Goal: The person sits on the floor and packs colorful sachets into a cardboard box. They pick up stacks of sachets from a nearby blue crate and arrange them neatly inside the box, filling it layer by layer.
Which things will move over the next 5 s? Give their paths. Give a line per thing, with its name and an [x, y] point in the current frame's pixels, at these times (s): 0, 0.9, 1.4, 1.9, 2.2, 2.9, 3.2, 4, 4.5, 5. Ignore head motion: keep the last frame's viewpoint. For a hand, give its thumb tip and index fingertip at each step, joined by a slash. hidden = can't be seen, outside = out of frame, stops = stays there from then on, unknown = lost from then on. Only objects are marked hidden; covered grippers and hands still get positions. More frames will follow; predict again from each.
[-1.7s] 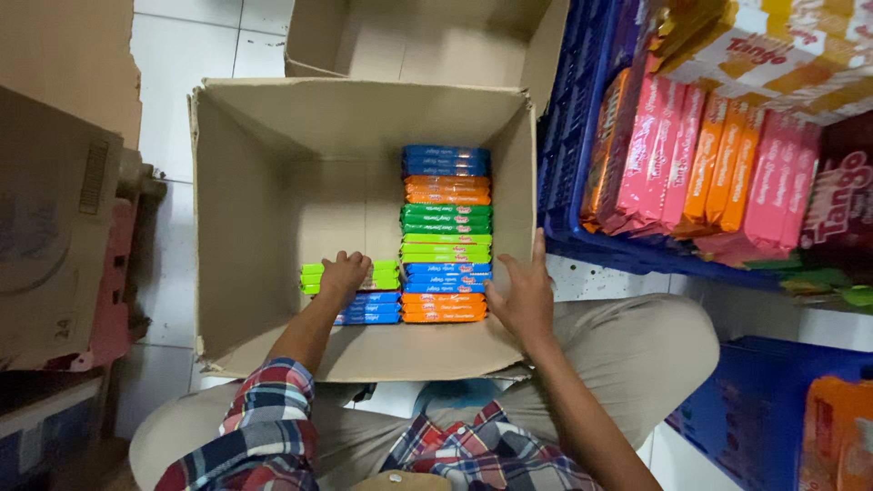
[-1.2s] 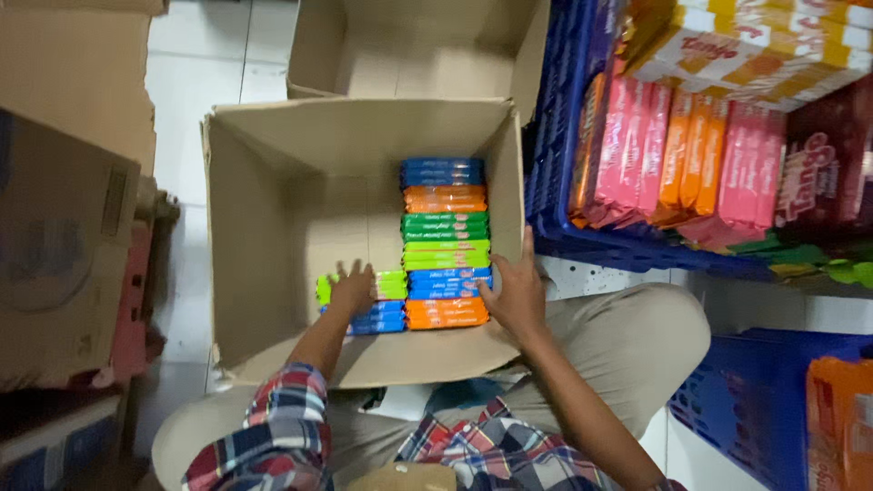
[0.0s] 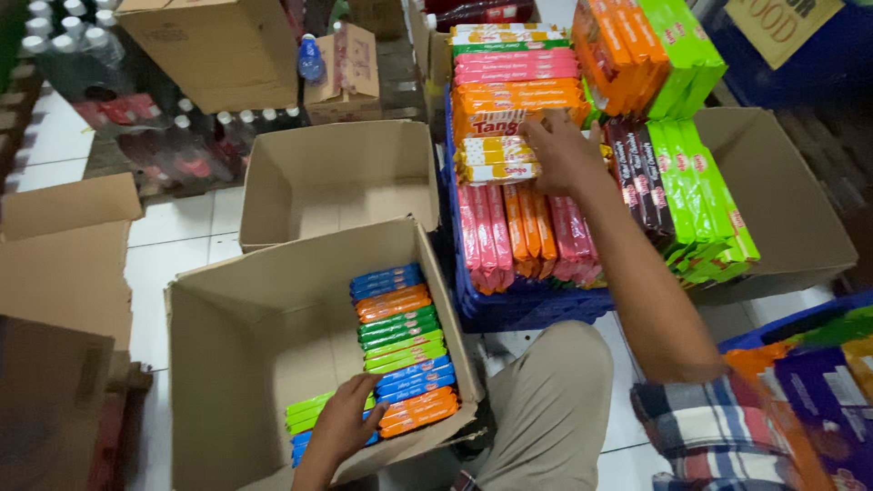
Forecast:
yellow and white wafer pack: [516, 172] [509, 180] [380, 303] [298, 369] [314, 389] stops
yellow and white wafer pack: [511, 157] [511, 157] [511, 157] [511, 157] [511, 157] [507, 179] [480, 192] [289, 364] [314, 379] [311, 382]
yellow and white wafer pack: [509, 143] [509, 143] [509, 143] [509, 143] [509, 143] [509, 143] [509, 143] [509, 143] [509, 143] [478, 208]
left hand: [386, 411]/[382, 384] [372, 394]/[367, 367] [414, 328]/[418, 294] [304, 376]/[312, 362] [327, 398]/[326, 389] [402, 384]/[403, 360] [391, 372]/[386, 346] [293, 377]/[300, 363] [334, 404]/[323, 376] [377, 384]/[375, 362]
right hand: [535, 189]/[524, 140] [540, 205]/[540, 177] [429, 314]/[434, 313] [421, 391]/[419, 358] [412, 379]/[418, 355] [506, 220]/[518, 165] [496, 235]/[498, 178] [412, 374]/[413, 338] [409, 372]/[406, 339] [506, 242]/[511, 195]

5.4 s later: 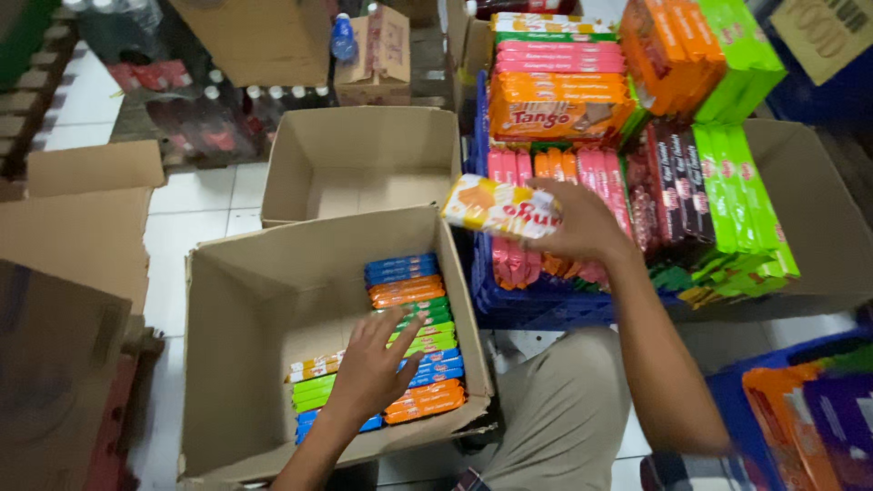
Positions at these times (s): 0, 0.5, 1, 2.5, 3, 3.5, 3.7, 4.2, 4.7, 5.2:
yellow and white wafer pack: [507, 209] [361, 309] [318, 343] hidden hidden [327, 337] stops
orange wafer pack stack: [671, 52] hidden hidden [666, 3] outside [587, 20] [448, 159] [344, 289] [317, 324] [328, 325]
left hand: [422, 359]/[422, 325] [353, 328]/[362, 315] [323, 361]/[322, 344] unknown
right hand: [528, 252]/[529, 192] [395, 348]/[393, 272] [427, 358]/[438, 317] [626, 67]/[675, 30] [625, 59]/[667, 6] [596, 98]/[626, 12] [500, 218]/[494, 145] [407, 325]/[400, 282] [428, 352]/[432, 322] [425, 351]/[430, 324]

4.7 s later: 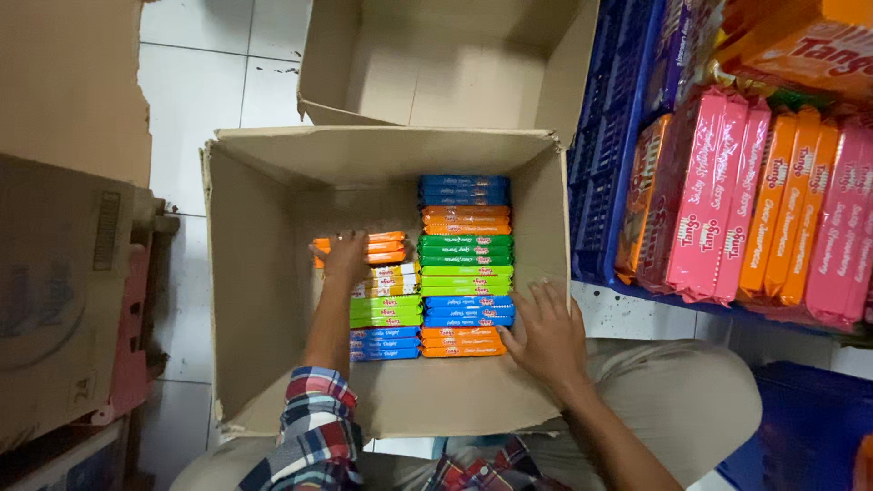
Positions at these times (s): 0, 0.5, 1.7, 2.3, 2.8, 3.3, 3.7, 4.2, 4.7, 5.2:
lime green wafer pack stack: hidden hidden outside outside outside [498, 243] [371, 197] [371, 217] stops
left hand: [367, 272]/[372, 236] [356, 242]/[332, 247] [550, 337]/[565, 314] unknown
right hand: [502, 334]/[513, 300] [500, 333]/[512, 302] outside outside outside [543, 310]/[547, 215] [508, 286]/[524, 234] [505, 290]/[520, 255] [509, 291]/[528, 260] [802, 320]/[838, 320]

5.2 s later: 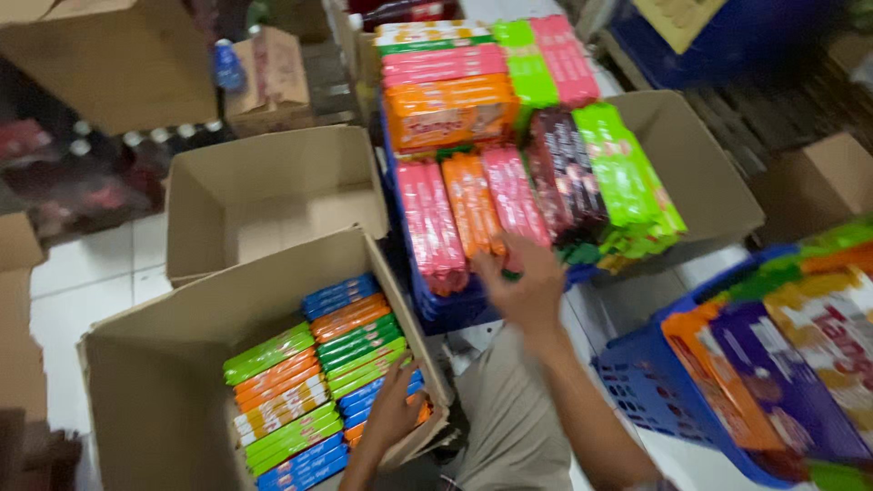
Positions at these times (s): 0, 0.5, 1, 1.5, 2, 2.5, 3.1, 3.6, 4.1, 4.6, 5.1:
dark brown wafer pack stack: [569, 170] [545, 152] [539, 180] [327, 291] [236, 339] [261, 326] stops
lime green wafer pack stack: [615, 161] [615, 161] [615, 161] [615, 161] [615, 161] [615, 161] [615, 161] [615, 161] [602, 152] [597, 172] [283, 433]
left hand: [425, 397]/[420, 363] [452, 420]/[432, 376] [426, 396]/[419, 364] [346, 323]/[328, 299] [238, 363]/[228, 328] [272, 338]/[254, 312] [313, 317]/[287, 307] [357, 345]/[357, 330] [443, 384]/[445, 378] [409, 384]/[406, 370] [353, 441]/[325, 389]
right hand: [482, 258]/[495, 248] [525, 195]/[549, 169] [534, 202]/[562, 153] [346, 318]/[353, 262] [378, 362]/[386, 334] [380, 365]/[388, 340] [375, 363]/[383, 338] [376, 363]/[379, 339] [566, 192]/[607, 149] [586, 208]/[624, 135] [367, 433]/[286, 383]

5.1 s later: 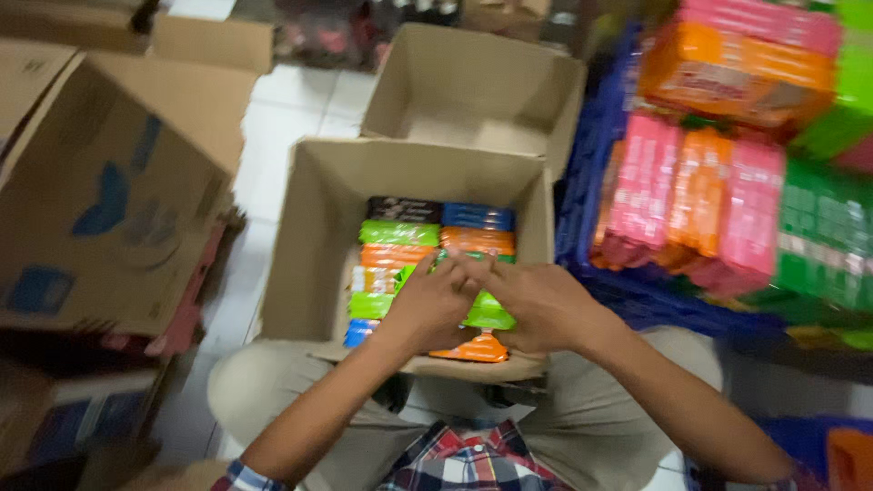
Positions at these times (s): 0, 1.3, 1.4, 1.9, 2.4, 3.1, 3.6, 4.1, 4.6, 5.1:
lime green wafer pack stack: [457, 297] [323, 292] [323, 296] [322, 295] [326, 287] stops
orange wafer pack stack: [737, 75] [737, 75] [737, 75] [737, 75] [737, 75] [737, 75] [699, 84] [594, 119] [354, 194] [329, 221]
left hand: [479, 340]/[480, 285] [343, 311]/[311, 300] [344, 313]/[310, 303] [348, 322]/[319, 306] [375, 309]/[354, 286] [532, 338]/[544, 327] [512, 339]/[524, 314] [515, 250]/[490, 187] [371, 217]/[340, 190] [350, 240]/[326, 207]
right hand: [502, 340]/[462, 261] [493, 297]/[500, 270] [494, 298]/[500, 271] [485, 296]/[495, 276] [490, 296]/[498, 281] [679, 142]/[725, 98] [719, 124]/[725, 63] [621, 138]/[602, 71] [457, 211]/[459, 154] [519, 250]/[520, 219]

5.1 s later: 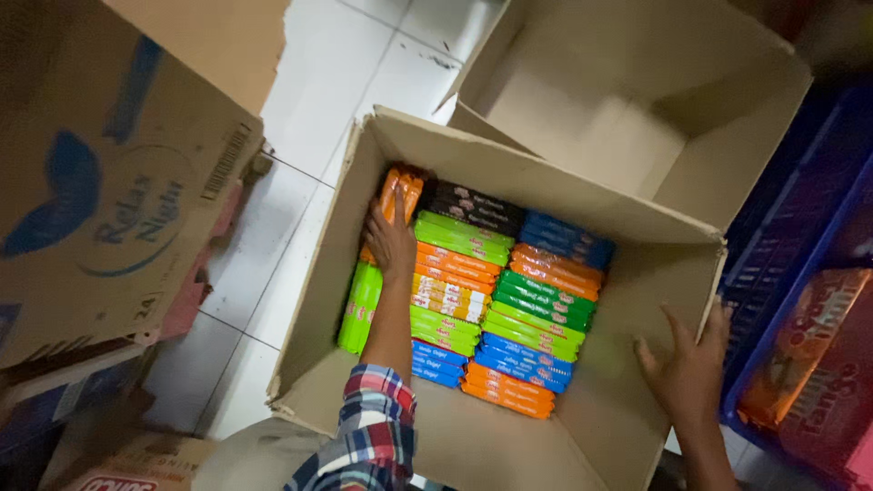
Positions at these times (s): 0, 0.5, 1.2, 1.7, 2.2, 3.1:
orange wafer pack stack: [393, 211] [396, 211] [470, 301] stops
pink wafer pack stack: outside outside outside outside outside [532, 367]
left hand: [411, 231]/[393, 190] [425, 223]/[397, 196] [593, 372]/[595, 330] unknown
right hand: [644, 346]/[665, 311] [632, 343]/[654, 306] [784, 445]/outside outside outside [613, 447]/[655, 404]

